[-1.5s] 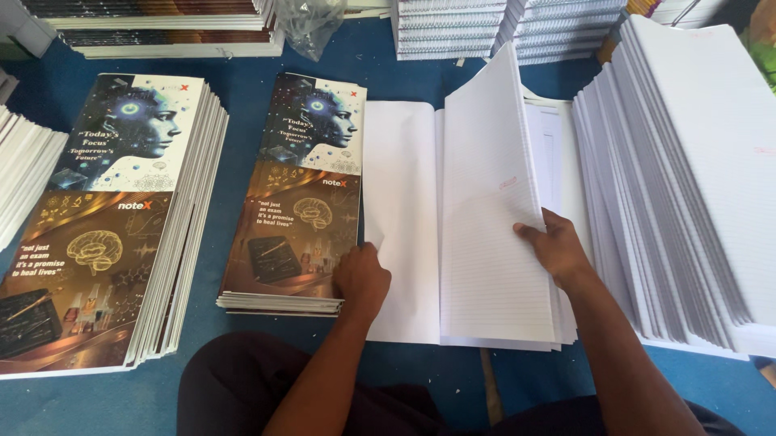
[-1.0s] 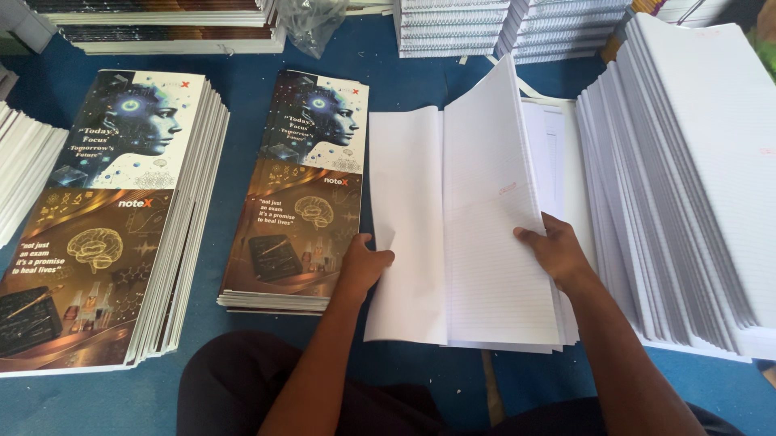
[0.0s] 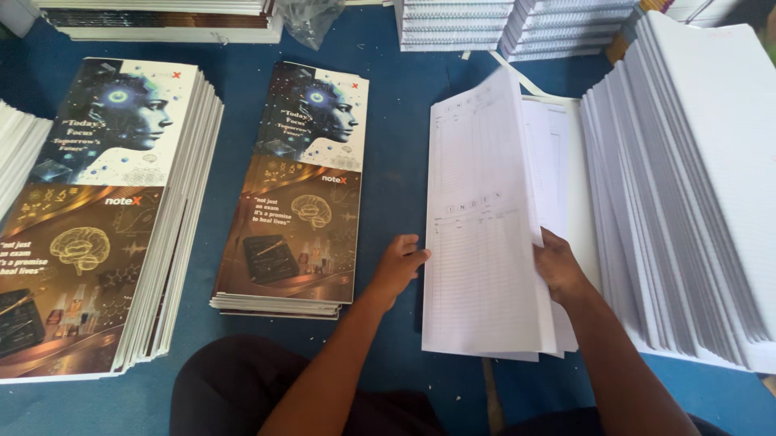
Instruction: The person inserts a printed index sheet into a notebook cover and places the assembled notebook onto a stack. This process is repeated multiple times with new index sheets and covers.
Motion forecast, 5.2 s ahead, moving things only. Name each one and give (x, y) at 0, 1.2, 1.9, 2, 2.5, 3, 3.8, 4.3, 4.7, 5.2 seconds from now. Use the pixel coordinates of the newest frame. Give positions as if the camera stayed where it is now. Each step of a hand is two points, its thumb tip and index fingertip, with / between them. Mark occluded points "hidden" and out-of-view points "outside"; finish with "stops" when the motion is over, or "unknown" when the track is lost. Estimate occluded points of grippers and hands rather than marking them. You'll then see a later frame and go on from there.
folded white index sheet: (483, 220) (454, 204) (455, 203) (454, 203) (447, 205) (472, 205) (467, 222) (495, 215) (485, 241) (487, 235)
left hand: (429, 250)/(417, 241) (392, 187)/(384, 165) (397, 184)/(406, 184) (399, 185)/(407, 186) (404, 180)/(413, 181) (417, 178)/(428, 180) (427, 194)/(434, 194) (439, 239)/(439, 241) (437, 259)/(436, 262) (437, 251)/(438, 254)
right hand: (517, 239)/(515, 230) (498, 250)/(493, 226) (490, 248)/(487, 230) (489, 248)/(485, 232) (481, 240)/(482, 233) (502, 220)/(483, 227) (496, 218)/(507, 206) (527, 219)/(532, 212) (517, 236)/(524, 241) (507, 241)/(520, 237)

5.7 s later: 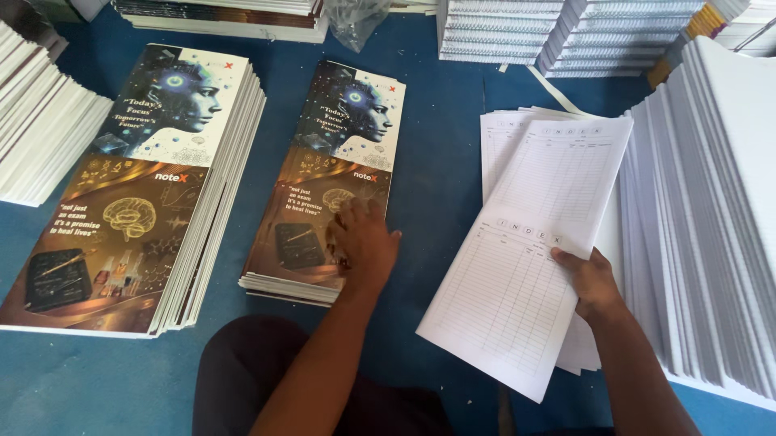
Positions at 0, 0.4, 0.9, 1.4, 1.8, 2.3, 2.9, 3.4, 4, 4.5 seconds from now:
folded white index sheet: (531, 240) (536, 247) (537, 248) (546, 247) (571, 239) (579, 240) (576, 236) (546, 243) (577, 218) (593, 205)
printed noteX notebook cover: (332, 172) (344, 179) (343, 174) (348, 171) (414, 191) (435, 204) (441, 206) (474, 216) (494, 228) (505, 214)
left hand: (397, 236)/(372, 200) (390, 247)/(373, 210) (389, 248)/(382, 208) (393, 233)/(383, 186) (452, 256)/(427, 199) (484, 272)/(459, 220) (493, 274)/(471, 221) (526, 303)/(507, 246) (452, 229)/(430, 203) (442, 216)/(439, 197)
right hand: (554, 251)/(568, 248) (561, 260)/(572, 256) (562, 262)/(572, 258) (568, 260)/(580, 252) (599, 254)/(608, 244) (610, 255)/(625, 245) (607, 251)/(622, 243) (545, 247)/(549, 238) (547, 246)/(547, 232) (560, 242)/(556, 226)

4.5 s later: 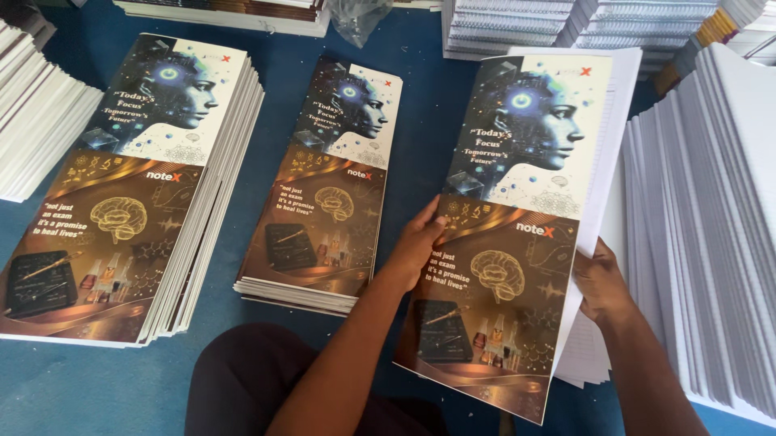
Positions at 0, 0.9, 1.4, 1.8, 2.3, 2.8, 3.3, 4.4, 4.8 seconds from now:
printed noteX notebook cover: (507, 218) (521, 220) (526, 219) (527, 218) (524, 214) (518, 222) (509, 228) (497, 247) (488, 250)
left hand: (443, 219)/(440, 198) (452, 219)/(449, 196) (458, 220)/(455, 195) (460, 219)/(456, 195) (466, 224)/(458, 190) (466, 232)/(458, 199) (458, 238)/(452, 209) (454, 274)/(455, 256) (439, 273)/(447, 252)
right hand: (561, 248)/(558, 232) (563, 259)/(561, 238) (564, 259)/(562, 244) (553, 264)/(552, 250) (557, 251)/(549, 243) (549, 260)/(544, 249) (541, 259)/(540, 243) (532, 268)/(528, 265) (521, 271)/(525, 270)

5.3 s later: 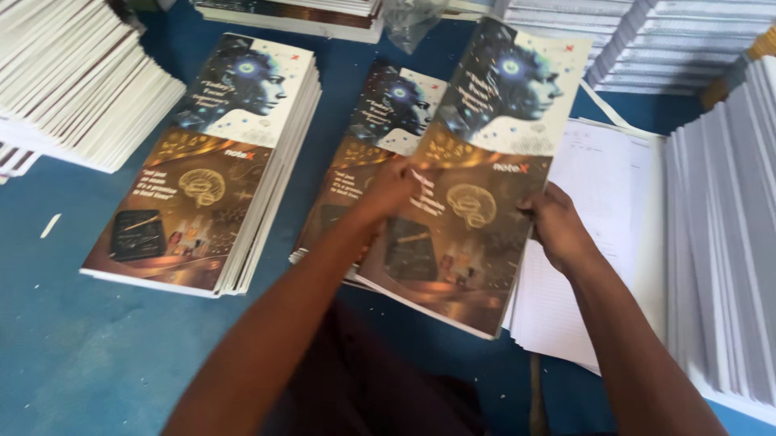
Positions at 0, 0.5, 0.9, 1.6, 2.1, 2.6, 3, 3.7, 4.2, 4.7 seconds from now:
printed noteX notebook cover: (475, 170) (321, 123) (238, 139) (239, 157) (239, 158) (243, 159) (232, 154) (220, 154) stops
left hand: (419, 188)/(430, 171) (244, 142)/(253, 118) (155, 164)/(164, 144) (156, 172)/(155, 162) (152, 180)/(152, 174) (159, 176)/(149, 165) (179, 164)/(167, 133) (419, 188)/(413, 194) (520, 265)/(524, 250) (538, 337)/(546, 307)
right hand: (526, 200)/(518, 192) (343, 153)/(343, 138) (247, 173)/(249, 151) (238, 189)/(244, 180) (237, 189)/(257, 187) (238, 190)/(255, 185) (296, 147)/(305, 151) (481, 215)/(482, 211) (580, 306)/(601, 285) (577, 321)/(652, 321)

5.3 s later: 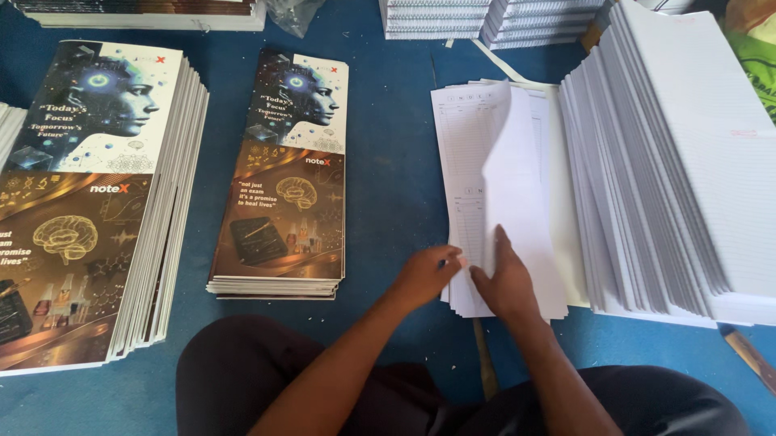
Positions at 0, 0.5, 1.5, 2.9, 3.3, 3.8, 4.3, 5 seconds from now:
folded white index sheet: (509, 200) (453, 195) (428, 200) (436, 206) (436, 206) (436, 206) (436, 206) (422, 206)
bundle of ruled pages: (713, 136) (713, 136) (713, 136) (713, 136) (728, 139) (707, 138) (716, 146) (637, 136)
left hand: (463, 261)/(460, 254) (411, 213)/(412, 218) (345, 225)/(332, 205) (399, 230)/(397, 211) (398, 230)/(398, 212) (358, 234)/(326, 217) (355, 244)/(327, 227) (357, 216)/(357, 201)
right hand: (475, 270)/(504, 227) (438, 284)/(438, 239) (459, 280)/(480, 247) (708, 221)/(733, 201) (691, 215)/(711, 200) (733, 190)/outside (734, 194)/(724, 207) (689, 166)/(689, 156)

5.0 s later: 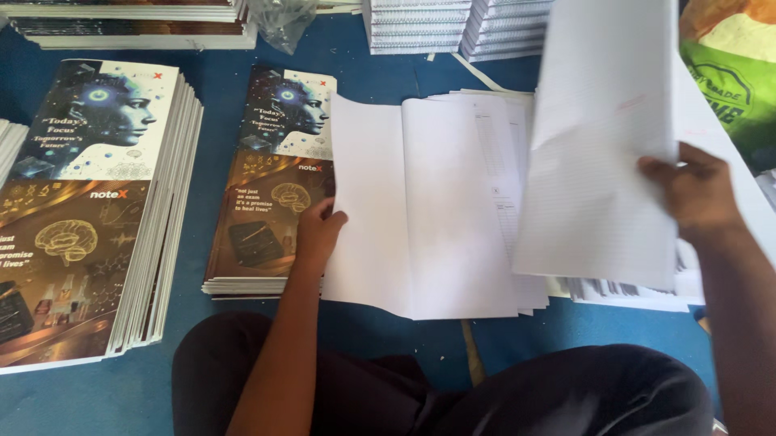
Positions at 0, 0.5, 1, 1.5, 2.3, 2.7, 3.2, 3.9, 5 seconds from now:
folded white index sheet: (407, 208) (393, 207) (423, 207) (435, 210) (432, 194) (420, 191) stops
bundle of ruled pages: (603, 139) (474, 184) (460, 201) hidden hidden hidden hidden hidden hidden
left hand: (344, 217)/(345, 203) (361, 208)/(364, 189) (396, 213)/(400, 205) (402, 235)/(396, 214) (372, 190)/(372, 181) (364, 188)/(358, 172) (362, 186)/(355, 169) (361, 182)/(353, 168) (354, 176)/(362, 178)
right hand: (643, 162)/(644, 154) (502, 207)/(504, 201) (475, 217)/(472, 211) (463, 218)/(464, 218) (456, 200)/(454, 188) (445, 205)/(445, 187) (449, 197)/(443, 187) (446, 202)/(445, 188) (455, 197)/(442, 191)

